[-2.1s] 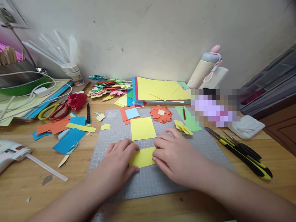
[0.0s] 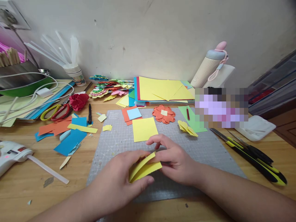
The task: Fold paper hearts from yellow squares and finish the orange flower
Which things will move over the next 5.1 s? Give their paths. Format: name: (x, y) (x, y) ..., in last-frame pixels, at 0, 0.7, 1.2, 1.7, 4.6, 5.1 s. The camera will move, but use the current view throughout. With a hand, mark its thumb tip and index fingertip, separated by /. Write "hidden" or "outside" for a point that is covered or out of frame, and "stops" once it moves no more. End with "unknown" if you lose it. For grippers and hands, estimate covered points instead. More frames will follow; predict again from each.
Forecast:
yellow paper square: (144, 168) (140, 158) (143, 163) (139, 169) (137, 165) (137, 166)
left hand: (151, 177)/(153, 156) (134, 150)/(130, 130) (147, 181)/(138, 188) (138, 161)/(132, 168) unknown
right hand: (156, 162)/(146, 165) (154, 170)/(146, 170) (152, 179)/(152, 183) (151, 172)/(143, 169) (152, 168)/(142, 166) (152, 167)/(142, 166)

